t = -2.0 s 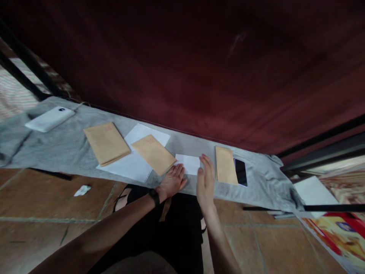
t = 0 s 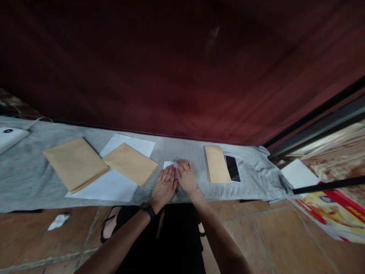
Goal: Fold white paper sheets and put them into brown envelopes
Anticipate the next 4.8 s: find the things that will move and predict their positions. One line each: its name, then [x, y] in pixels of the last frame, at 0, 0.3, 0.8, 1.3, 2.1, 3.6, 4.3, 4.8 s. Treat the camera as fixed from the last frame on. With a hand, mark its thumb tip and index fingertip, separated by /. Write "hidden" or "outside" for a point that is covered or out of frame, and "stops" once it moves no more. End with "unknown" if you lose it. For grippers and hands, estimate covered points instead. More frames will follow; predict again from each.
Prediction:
folded white paper: [176, 170] [177, 171] [177, 172] [177, 172] [177, 173] [184, 174] [182, 182] [180, 181]
left hand: [175, 182]/[176, 169] [173, 180]/[173, 168] [173, 191]/[168, 176] [168, 187]/[168, 176] [171, 188]/[173, 179] [173, 182]/[178, 176] [166, 183]/[168, 177] [137, 189]/[149, 164]
right hand: [177, 170]/[175, 163] [176, 177]/[177, 167] [188, 179]/[189, 169] [179, 191]/[179, 179] [180, 190]/[179, 179] [181, 190]/[180, 179] [192, 183]/[191, 183] [191, 184]/[192, 185]

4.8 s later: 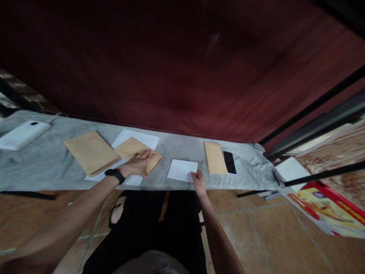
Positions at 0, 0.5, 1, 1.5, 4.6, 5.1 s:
brown envelope: [138, 155] [138, 154] [138, 155] [139, 156] [163, 222] [163, 211]
left hand: [144, 176]/[155, 155] [143, 173]/[160, 154] [145, 173]/[163, 155] [151, 175]/[165, 153] [144, 225]/[165, 207] [149, 218]/[168, 198]
right hand: [192, 173]/[192, 174] [192, 173]/[193, 175] [193, 173]/[192, 174] [188, 169]/[190, 161] unknown

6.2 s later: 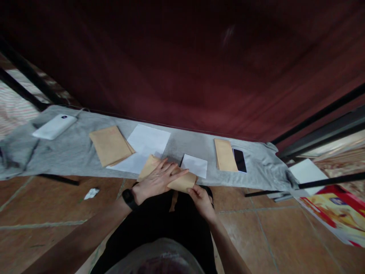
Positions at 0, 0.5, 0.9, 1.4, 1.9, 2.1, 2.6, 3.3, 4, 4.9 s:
brown envelope: [167, 174] [167, 172] [153, 165] [152, 165] [155, 162] [154, 162] [158, 162] [169, 165] [173, 164] [183, 157]
left hand: [169, 183]/[187, 171] [171, 182]/[187, 168] [160, 174]/[169, 154] [159, 173]/[165, 155] [160, 173]/[168, 152] [160, 173]/[168, 153] [163, 173]/[173, 154] [173, 175]/[183, 157] [176, 175]/[186, 157] [173, 167]/[167, 156]
right hand: [188, 189]/[183, 189] [193, 183]/[188, 184] [201, 170]/[206, 166] [202, 169]/[204, 167] unknown

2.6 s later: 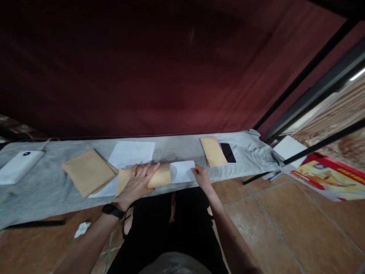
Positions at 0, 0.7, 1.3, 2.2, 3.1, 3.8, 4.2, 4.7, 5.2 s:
brown envelope: [144, 177] [157, 176] [160, 175] [170, 164] [174, 156] [171, 157] stops
left hand: [153, 186]/[158, 165] [164, 186]/[170, 165] [167, 184]/[172, 164] [162, 177]/[153, 168] unknown
right hand: [192, 170]/[191, 172] [180, 173]/[180, 180] [182, 174]/[180, 172] [188, 169]/[187, 170] [188, 168]/[188, 168] [184, 170]/[182, 168] stops

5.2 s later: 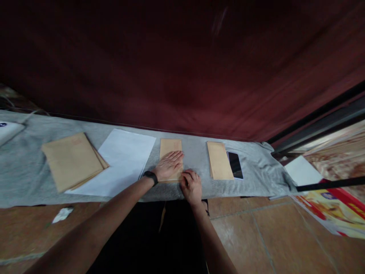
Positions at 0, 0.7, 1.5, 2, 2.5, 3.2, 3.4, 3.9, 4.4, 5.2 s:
left hand: [180, 165]/[184, 157] [178, 187]/[183, 175] [174, 198]/[178, 181] [174, 198]/[177, 181] [174, 198]/[178, 181] [174, 196]/[176, 184] [172, 195]/[175, 184] [168, 191]/[172, 183] [163, 185]/[165, 183] [163, 181]/[164, 183]
right hand: [183, 179]/[181, 175] [184, 179]/[181, 176] [171, 162]/[168, 154] [164, 165]/[161, 156] [161, 158]/[158, 150] [167, 175]/[163, 167] [172, 182]/[168, 173] [182, 190]/[178, 178] [182, 183]/[178, 179] [183, 179]/[180, 178]

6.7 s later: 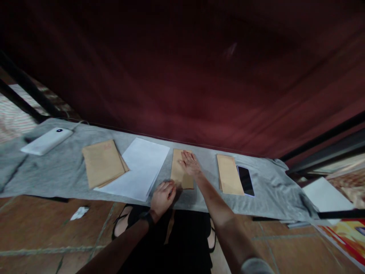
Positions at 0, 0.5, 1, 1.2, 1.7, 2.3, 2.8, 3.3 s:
left hand: [175, 189]/[177, 187] [174, 188]/[176, 188] [173, 188]/[176, 187] [173, 188]/[176, 188] [188, 166]/[191, 160] [191, 176]/[195, 170] [184, 202]/[188, 190] [182, 203]/[186, 191]
right hand: [180, 163]/[182, 154] [174, 170]/[173, 160] [174, 184]/[169, 177] [177, 194]/[172, 186] [181, 201]/[176, 191] [182, 201]/[177, 193] [190, 196]/[183, 195] [190, 181]/[186, 174]

